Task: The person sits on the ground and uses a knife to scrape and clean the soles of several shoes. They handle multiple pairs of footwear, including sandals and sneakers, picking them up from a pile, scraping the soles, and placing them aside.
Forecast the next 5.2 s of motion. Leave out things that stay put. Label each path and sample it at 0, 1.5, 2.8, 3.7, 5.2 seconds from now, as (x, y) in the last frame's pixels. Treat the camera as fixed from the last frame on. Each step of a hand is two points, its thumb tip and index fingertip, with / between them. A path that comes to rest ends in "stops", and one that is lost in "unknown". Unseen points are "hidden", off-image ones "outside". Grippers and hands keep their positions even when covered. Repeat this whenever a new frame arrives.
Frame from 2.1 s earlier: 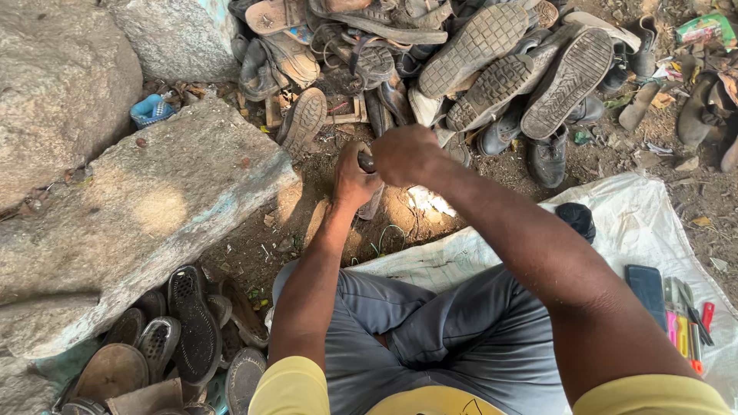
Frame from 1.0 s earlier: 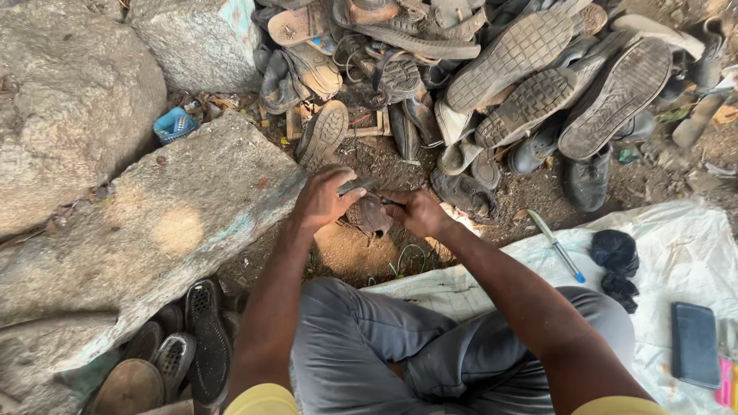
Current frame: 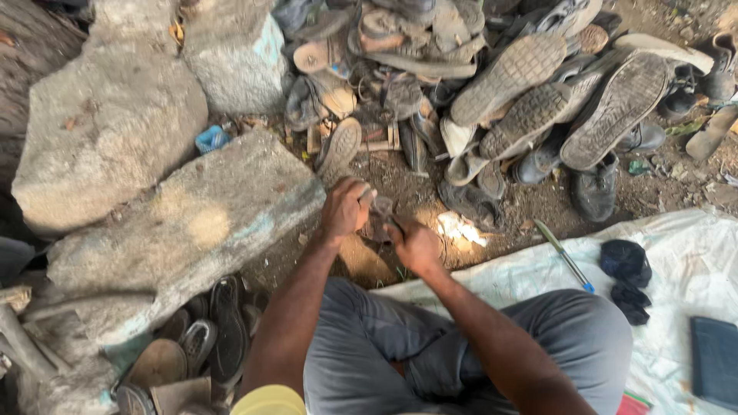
black rubber shoe sole: (368, 205) (385, 202) (414, 200) (409, 202) (399, 201)
worn brown shoe upper: (379, 221) (389, 220) hidden (404, 232) (396, 227)
dark-handled screwdriver: (394, 225) hidden hidden hidden (472, 236)
left hand: (373, 189)/(368, 183) (389, 191)/(381, 192) (431, 196)/(422, 186) (420, 190)/(416, 194) (383, 185)/(383, 195)
right hand: (387, 226)/(393, 214) (379, 218)/(392, 202) (420, 204)/(424, 198) (414, 213)/(420, 209) (403, 253)/(395, 236)

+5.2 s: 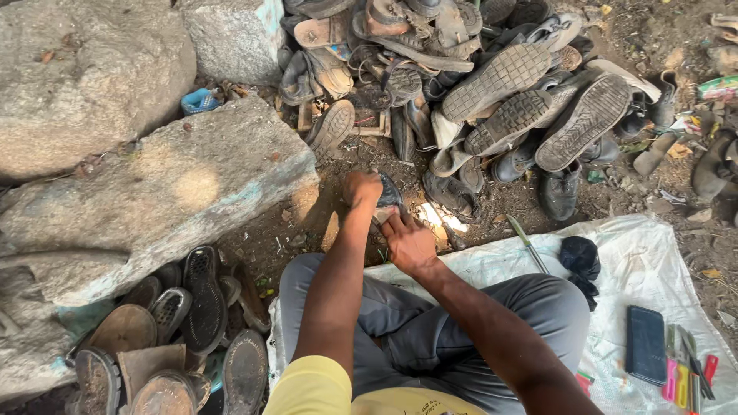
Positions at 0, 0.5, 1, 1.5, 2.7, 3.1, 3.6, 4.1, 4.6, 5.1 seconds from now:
black rubber shoe sole: (386, 191) (392, 185) (386, 195) hidden (378, 193) (379, 197) (394, 172) (364, 176) (379, 168) (378, 162)
worn brown shoe upper: (385, 216) (387, 219) (396, 218) hidden (388, 217) (396, 222) (387, 227) (372, 219) (379, 218) (395, 269)
left hand: (372, 174)/(371, 184) (385, 154)/(382, 173) (363, 172)/(368, 190) (391, 166)/(377, 167) (382, 162)/(376, 169) (384, 161)/(377, 165) (376, 172)/(352, 169) (358, 161)/(358, 183) (372, 152)/(368, 167) (373, 150)/(368, 161)
right hand: (394, 239)/(388, 222) (390, 250)/(385, 238) (391, 241)/(419, 187) (376, 195)/(391, 177) (401, 257)/(424, 229) (410, 247)/(431, 224) (386, 231)/(408, 229) (367, 227)/(393, 211) (376, 236)/(398, 210) (400, 302)/(418, 270)

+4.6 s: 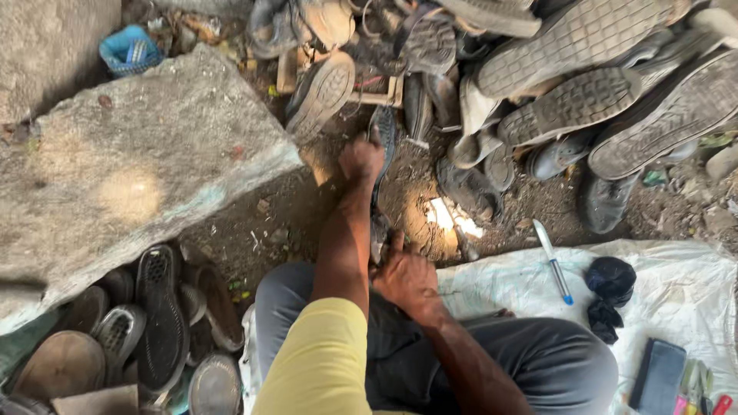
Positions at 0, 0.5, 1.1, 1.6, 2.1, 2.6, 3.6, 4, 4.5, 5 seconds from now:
black rubber shoe sole: (382, 156) (381, 147) (367, 173) (397, 197) (409, 243) (243, 276) outside outside hidden hidden
worn brown shoe upper: (379, 244) (393, 306) (456, 264) hidden hidden hidden hidden hidden hidden hidden
small dusty dark shoe: (469, 189) (469, 189) (469, 189) (469, 189) (469, 189) (469, 189) (469, 189) (469, 189) (469, 189) (488, 181)
left hand: (374, 131)/(368, 147) (377, 128)/(368, 140) (347, 162)/(352, 178) (376, 180)/(378, 177) (401, 246)/(393, 234) (219, 305)/(214, 281) outside outside (437, 233)/(432, 220) (429, 209)/(421, 205)
right hand: (375, 271)/(404, 233) (397, 355)/(421, 309) (464, 321)/(499, 263) outside (446, 270)/(451, 255) (443, 272)/(445, 252) (439, 283)/(442, 270) (433, 312)/(439, 287) (466, 271)/(470, 259) (508, 191)/(522, 194)

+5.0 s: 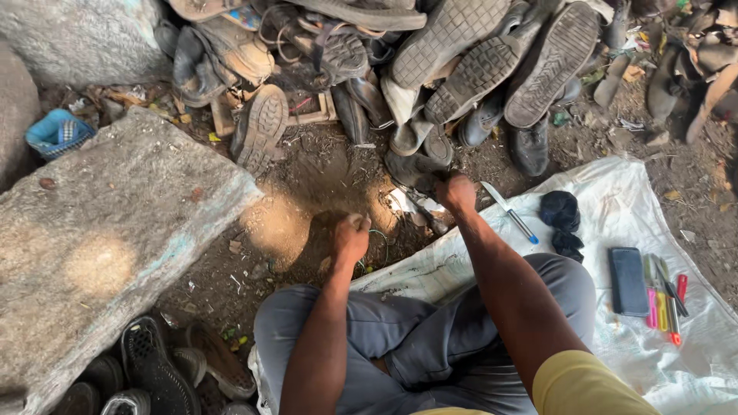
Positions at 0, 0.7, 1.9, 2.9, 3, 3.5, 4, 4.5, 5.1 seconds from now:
dark-handled screwdriver: (422, 212) (407, 205) (416, 215) stops
knife with blue-tipped handle: (510, 212) (510, 212) hidden (407, 218) (405, 212) (385, 206) (371, 206) (366, 200) (371, 214)
small dusty dark shoe: (416, 173) (355, 205) (327, 199) (343, 204) (336, 213) (329, 206) (334, 209) (334, 208) (345, 214)
left hand: (367, 217)/(360, 216) (351, 213)/(331, 199) (329, 227)/(315, 191) (319, 201)/(338, 184) (317, 204)/(338, 190) (326, 200)/(324, 187) (334, 199)/(326, 192) (331, 194)/(326, 200) (338, 198)/(330, 201)
right hand: (436, 177)/(449, 175) (417, 220)/(424, 207) (498, 201)/(501, 196) (389, 212)/(389, 206) (390, 209)/(391, 201) (376, 212)/(371, 198) (370, 210)/(365, 194) (366, 207)/(365, 202) (379, 224)/(387, 230)

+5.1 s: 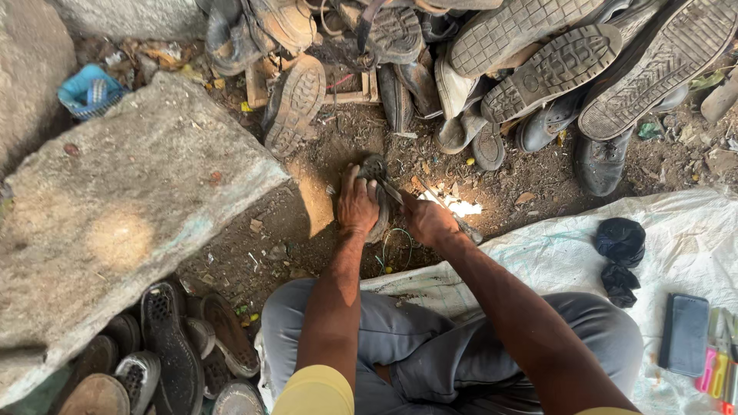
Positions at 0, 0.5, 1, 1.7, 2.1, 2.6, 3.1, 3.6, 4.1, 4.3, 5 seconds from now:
knife with blue-tipped handle: (402, 202) (406, 207) (408, 222) (400, 230) (397, 245) (398, 268) (390, 258) (383, 258) (394, 258) (402, 244) (397, 253)
small dusty dark shoe: (375, 197) (376, 196) (381, 200) (382, 192) (378, 194) (382, 206) (385, 196) (382, 195) (375, 195) (363, 193) (354, 196)
left hand: (371, 180)/(362, 181) (371, 179)/(365, 179) (376, 183)/(370, 178) (376, 185)/(369, 179) (374, 181)/(366, 172) (375, 182)/(368, 176) (373, 179)/(367, 178) (371, 179)/(366, 175) (362, 175)/(358, 176) (375, 175)/(353, 168) (392, 196)/(383, 193)
right hand: (409, 213)/(415, 220) (405, 215)/(402, 203) (409, 225)/(402, 221) (396, 235)/(396, 226) (393, 245)/(396, 250) (397, 265)/(399, 265) (384, 257)/(388, 248) (379, 262)/(381, 263) (388, 258)/(392, 254) (397, 245)/(403, 245) (392, 255)/(396, 257)

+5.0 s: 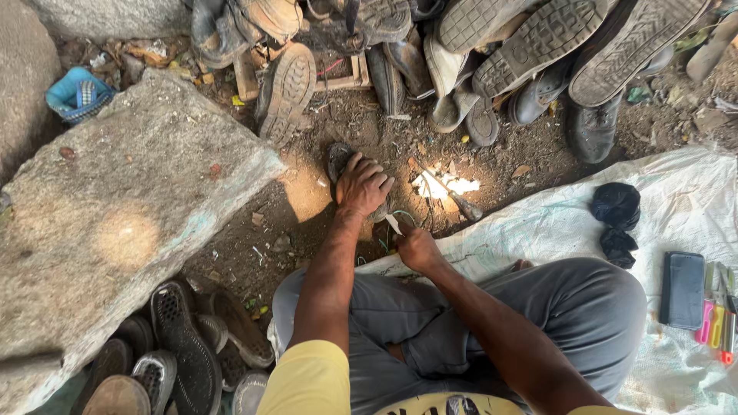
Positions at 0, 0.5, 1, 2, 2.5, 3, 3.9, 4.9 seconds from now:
knife with blue-tipped handle: (400, 233) (400, 230) (400, 234) (385, 226) (391, 215) (390, 205) (388, 200) (377, 202)
small dusty dark shoe: (354, 179) (356, 167) (350, 178) (348, 170) (339, 195) (346, 193) (355, 195) (352, 189)
left hand: (392, 176)/(383, 174) (395, 176)/(385, 176) (387, 164)/(376, 166) (382, 155)/(370, 161) (367, 169)/(356, 194) (374, 180)/(364, 170) (357, 160)/(347, 149) (374, 170)/(356, 143)
right hand: (395, 235)/(399, 237) (397, 235)/(399, 231) (397, 234)/(403, 221) (385, 240)/(387, 230) (393, 217)/(398, 229) (389, 204)/(386, 196) (388, 188)/(384, 206) (384, 203)/(380, 203)

